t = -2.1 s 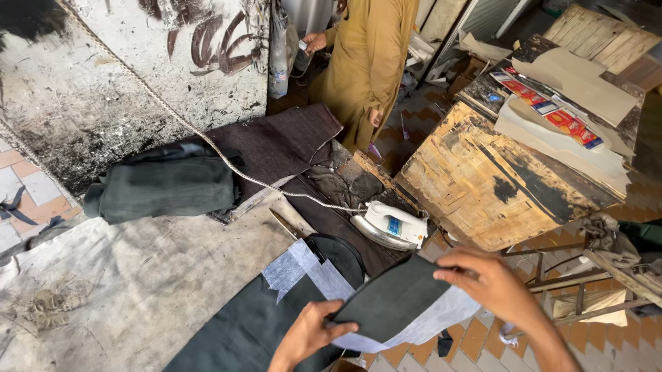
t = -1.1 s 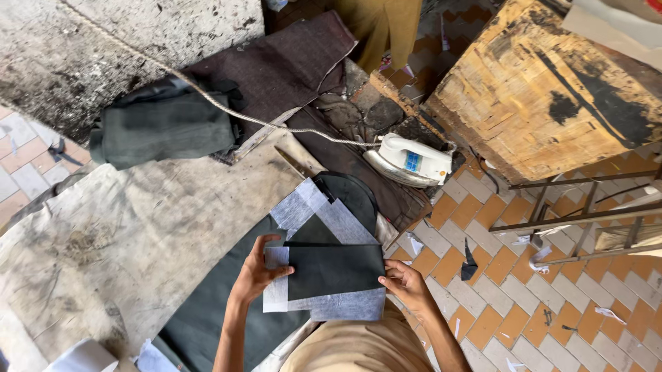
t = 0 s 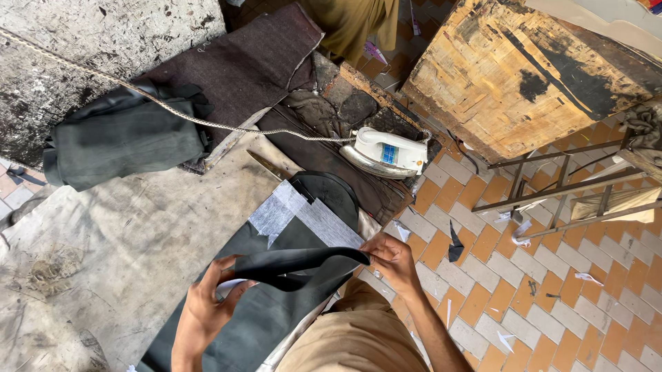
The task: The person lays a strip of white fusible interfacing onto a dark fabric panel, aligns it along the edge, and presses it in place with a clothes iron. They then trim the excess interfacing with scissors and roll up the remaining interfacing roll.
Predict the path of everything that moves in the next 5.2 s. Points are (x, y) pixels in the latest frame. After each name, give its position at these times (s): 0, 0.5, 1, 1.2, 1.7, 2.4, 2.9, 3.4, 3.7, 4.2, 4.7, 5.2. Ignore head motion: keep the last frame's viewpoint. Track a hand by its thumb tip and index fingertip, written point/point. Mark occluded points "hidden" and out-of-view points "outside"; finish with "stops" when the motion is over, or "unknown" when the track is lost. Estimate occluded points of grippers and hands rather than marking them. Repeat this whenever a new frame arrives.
small dark fabric piece edged with white interfacing: (298, 269) (296, 285) (310, 244) (316, 243) (313, 240) (315, 250) (315, 250) (316, 247) (316, 245) (364, 178) (394, 76) (317, 81)
dark sleeve panel with rounded end and white cuff: (251, 315) (251, 315) (251, 315) (251, 315) (251, 315) (251, 315) (244, 324) (243, 315) (234, 316) (254, 247) (301, 75) (259, 91)
left hand: (250, 283)/(237, 260) (245, 273)/(240, 261) (287, 196)/(278, 173) (300, 235)/(301, 216) (312, 256)/(307, 232) (219, 316)/(186, 312) outside outside outside (114, 319)/(99, 331) (186, 11)/(165, 15) (182, 18)/outside
right hand: (363, 256)/(366, 252) (353, 273)/(354, 272) (349, 267)/(354, 269) (349, 279)/(349, 277) (341, 275)/(344, 287) (334, 233)/(342, 209) (325, 212)/(324, 183) (327, 205)/(333, 192) (334, 199)/(338, 188) (405, 123)/(400, 119) (443, 28)/(441, 22) (349, 52)/(353, 43)

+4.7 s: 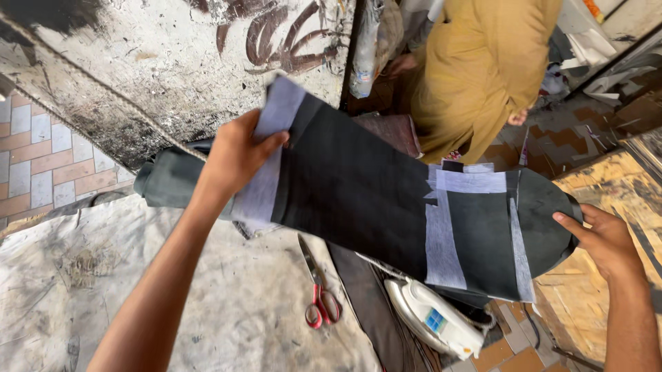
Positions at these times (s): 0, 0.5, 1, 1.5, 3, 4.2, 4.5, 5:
small dark fabric piece edged with white interfacing: (477, 231) (396, 188) (389, 205) stops
dark sleeve panel with rounded end and white cuff: (378, 191) (336, 174) stops
long dark notched fabric panel: hidden hidden hidden hidden outside (145, 366) (162, 370) outside
small folded dark fabric piece: hidden hidden hidden hidden hidden (19, 275) outside (129, 248)
left hand: (284, 135)/(267, 130) (289, 119)/(268, 95) outside/(213, 370) outside outside outside outside outside/(136, 351)
right hand: (555, 217)/(556, 207) (438, 183)/(447, 175) (268, 200)/(276, 201) (198, 177)/(214, 177) outside outside outside outside

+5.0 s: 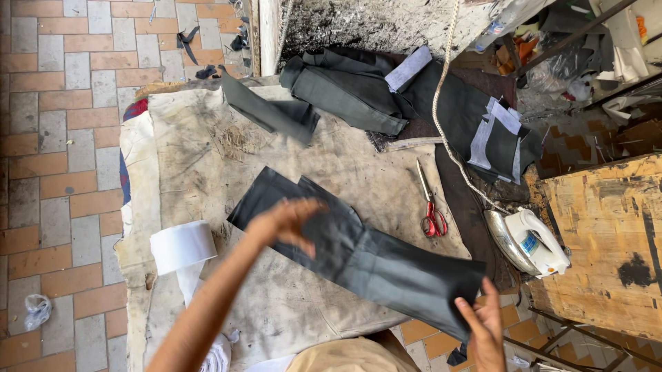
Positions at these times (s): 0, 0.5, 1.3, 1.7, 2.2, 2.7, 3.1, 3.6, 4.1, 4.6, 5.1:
long dark notched fabric panel: (357, 253) (371, 301) (365, 260) stops
red-handled scissors: (429, 204) (429, 204) (430, 188) (440, 189) stops
white interfacing roll with loose strip: (183, 246) (183, 246) (183, 246) (183, 246) (183, 246) (183, 246) (183, 246) (183, 246) (198, 251) (195, 251) (195, 277)
left hand: (313, 255)/(324, 200) (298, 294)/(280, 275) (356, 293)/(353, 267) (362, 290)/(358, 271) (377, 300)/(359, 274) (320, 305)/(316, 286) outside/(182, 367) (224, 316)/(205, 308) (338, 329)/(338, 314) (206, 258)/(228, 226) (233, 279)/(193, 247)
right hand: (461, 306)/(478, 280) (515, 246)/(515, 242) (437, 193)/(446, 182) (428, 217)/(429, 215) (439, 273)/(439, 234) (439, 258)/(438, 249) (348, 350)/(333, 335) (371, 322)/(361, 314) (368, 334)/(355, 298) (357, 343)/(354, 333) (391, 293)/(386, 291)

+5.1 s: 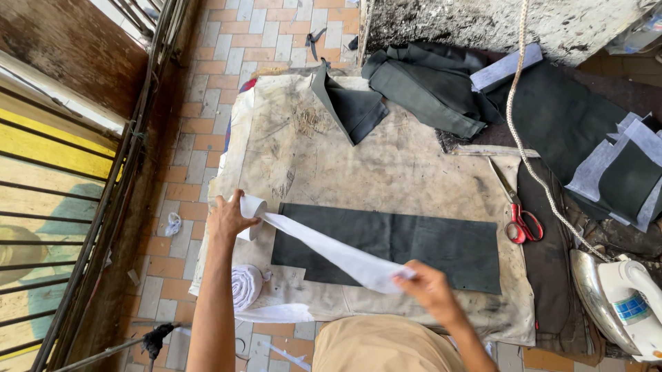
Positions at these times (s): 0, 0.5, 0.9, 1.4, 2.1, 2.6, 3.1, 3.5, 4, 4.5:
left hand: (265, 221)/(244, 186) (256, 227)/(232, 198) (286, 242)/(295, 220) (292, 249)/(297, 224) (329, 269)/(341, 239) (292, 255)/(283, 234) (286, 270)/(280, 249) (318, 274)/(331, 245) (321, 269)/(324, 261) (322, 260)/(316, 257)
right hand: (397, 282)/(394, 279) (545, 275)/(541, 261) (526, 290)/(524, 270) (526, 281)/(522, 268) (517, 308)/(508, 296) (523, 315)/(514, 294) (525, 291)/(515, 283) (520, 327)/(499, 302) (525, 306)/(517, 295) (487, 277)/(486, 277)

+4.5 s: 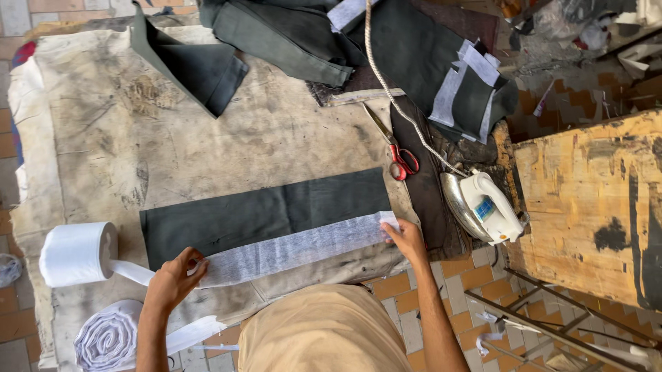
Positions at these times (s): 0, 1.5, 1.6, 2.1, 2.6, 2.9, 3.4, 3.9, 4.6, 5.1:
left hand: (211, 260)/(204, 258) (244, 264)/(227, 242) (252, 267)/(228, 243) (262, 268)/(251, 247) (260, 266)/(261, 253) (260, 266)/(259, 257) (258, 262)/(256, 256) (259, 258)/(258, 253) (256, 260)/(256, 255) (257, 265)/(259, 259)
right hand: (379, 220)/(378, 219) (365, 217)/(372, 211) stops

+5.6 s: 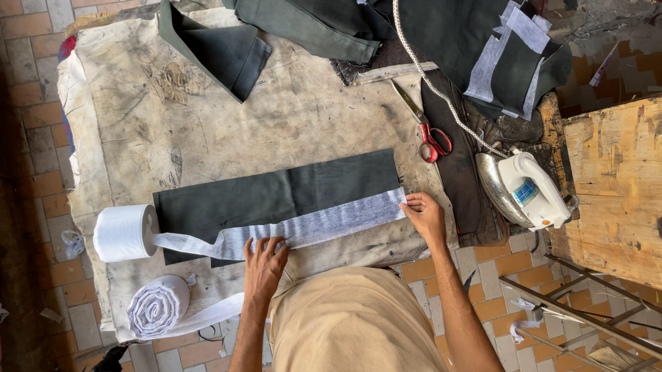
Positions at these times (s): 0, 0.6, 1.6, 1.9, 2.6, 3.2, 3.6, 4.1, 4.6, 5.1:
white interfacing roll with loose strip: (125, 232) (126, 233) (130, 233) (128, 232) (133, 232) (132, 234) (127, 235) (129, 234) (152, 228) (160, 217)
left hand: (287, 251)/(288, 242) (292, 247)/(285, 242) (292, 246)/(295, 220) (293, 246)/(294, 221) (298, 241)/(299, 214) (297, 242)/(300, 215) (293, 242)/(296, 217) (288, 249)/(297, 219) (322, 227)/(303, 214) (341, 213)/(338, 198)
right hand: (399, 204)/(406, 197) (398, 205)/(406, 195) (316, 252)/(306, 223) (363, 237)/(357, 202) (414, 212)/(415, 184) (420, 206)/(430, 193) (337, 249)/(329, 212) (401, 224)/(399, 194) (409, 215)/(406, 195) (412, 216)/(409, 191)

